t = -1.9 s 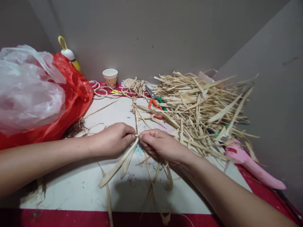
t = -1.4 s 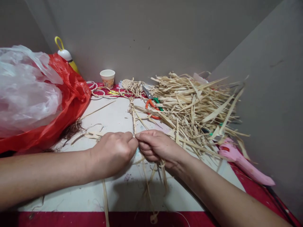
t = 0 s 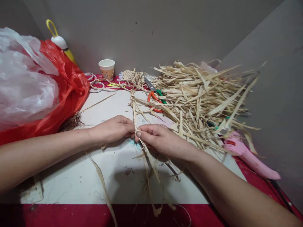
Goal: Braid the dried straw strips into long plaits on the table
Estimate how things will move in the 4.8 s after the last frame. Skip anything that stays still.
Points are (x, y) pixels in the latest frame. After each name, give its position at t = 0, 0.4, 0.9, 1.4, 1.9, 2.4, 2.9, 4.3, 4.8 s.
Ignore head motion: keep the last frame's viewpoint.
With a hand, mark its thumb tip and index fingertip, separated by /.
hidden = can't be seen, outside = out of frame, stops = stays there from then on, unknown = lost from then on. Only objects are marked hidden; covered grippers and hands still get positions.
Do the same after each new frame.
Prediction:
left hand: (137, 131)/(137, 140) (140, 133)/(133, 137) (139, 134)/(136, 141) (140, 136)/(134, 139) (140, 133)/(132, 136) (135, 135)/(133, 140) (135, 135)/(131, 143) (139, 142)/(139, 144) (131, 134)/(136, 143)
right hand: (137, 134)/(137, 142) (140, 135)/(144, 143) (137, 138)/(139, 147) (134, 149)/(138, 156) (135, 126)/(135, 133) (135, 132)/(146, 140) (139, 138)/(148, 144) (133, 135)/(139, 142) (133, 134)/(137, 144)

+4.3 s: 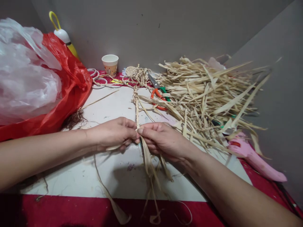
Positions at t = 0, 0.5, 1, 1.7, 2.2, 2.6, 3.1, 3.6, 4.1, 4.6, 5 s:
left hand: (142, 139)/(142, 141) (134, 130)/(139, 140) (139, 134)/(138, 140) (140, 133)/(133, 140) (143, 134)/(141, 140) (143, 132)/(142, 137) (141, 135)/(138, 142) (138, 136)/(133, 141) (135, 151)/(138, 138) (140, 206)/(156, 196) (144, 131)/(146, 132)
right hand: (136, 131)/(142, 139) (136, 131)/(140, 141) (138, 135)/(137, 142) (141, 140)/(143, 148) (139, 149)/(145, 161) (140, 124)/(140, 133) (139, 131)/(151, 141) (140, 134)/(149, 142) (136, 130)/(147, 140) (139, 130)/(143, 139) (140, 131)/(145, 139)

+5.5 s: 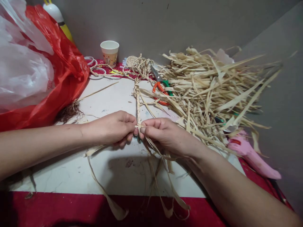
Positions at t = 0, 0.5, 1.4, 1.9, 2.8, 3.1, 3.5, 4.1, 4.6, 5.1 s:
left hand: (137, 131)/(138, 136) (140, 131)/(136, 138) (143, 134)/(138, 140) (145, 130)/(141, 137) (136, 134)/(130, 141) (134, 142)/(134, 145) (135, 150)/(136, 143) (129, 132)/(136, 122) (137, 135)/(135, 141) (142, 133)/(135, 139)
right hand: (139, 132)/(141, 138) (140, 132)/(148, 142) (141, 149)/(142, 154) (138, 123)/(140, 135) (139, 131)/(145, 141) (138, 129)/(153, 137) (135, 128)/(149, 142) (135, 131)/(138, 140) (135, 135)/(141, 142) (137, 135)/(140, 145)

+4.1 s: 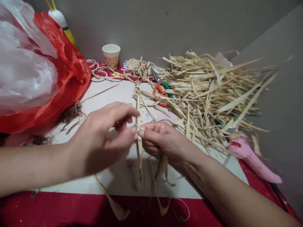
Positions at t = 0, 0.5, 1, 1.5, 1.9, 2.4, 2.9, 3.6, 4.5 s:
straw braid with loose ends: (138, 123) (139, 122) (139, 123) (139, 124) (140, 124) (140, 125) (140, 125) (135, 126) (129, 129)
long straw strip with a wide curled end: (107, 194) (107, 194) (107, 194) (107, 194) (107, 194) (107, 194) (107, 194) (107, 194) (96, 213)
left hand: (132, 133)/(138, 124) (139, 136)/(137, 142) (144, 134)/(136, 140) (141, 134)/(136, 142) (143, 134)/(134, 140) (143, 133)/(139, 138) (143, 134)/(138, 141) (140, 137)/(129, 138) (133, 139)/(124, 137)
right hand: (137, 132)/(140, 141) (137, 136)/(142, 143) (139, 136)/(142, 147) (146, 138)/(159, 151) (139, 149)/(143, 159) (155, 142)/(162, 161) unknown

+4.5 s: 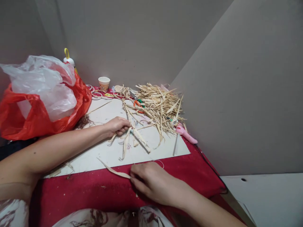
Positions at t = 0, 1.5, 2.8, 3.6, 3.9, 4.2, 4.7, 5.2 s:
right hand: (133, 177)/(137, 184) (157, 124)/(159, 128) (143, 128)/(141, 129) (149, 119)/(144, 120) (161, 103)/(159, 105) (176, 92)/(176, 95) (172, 90)/(173, 91) (182, 76)/(184, 77)

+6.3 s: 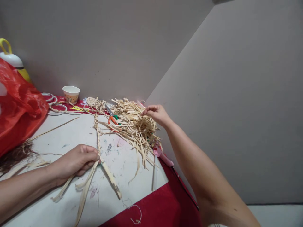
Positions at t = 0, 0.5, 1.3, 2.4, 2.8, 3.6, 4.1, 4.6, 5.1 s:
short curved straw strip: (138, 166) (138, 166) (138, 166) (138, 166) (138, 166) (138, 166) (138, 166) (138, 166) (132, 163)
right hand: (147, 113)/(145, 114) (137, 109)/(139, 109) (146, 106)/(145, 100) (121, 114)/(121, 115) (121, 116)/(120, 117) (140, 151)/(149, 160) (129, 147)/(141, 158) (131, 142)/(131, 145) (133, 146)/(134, 146)

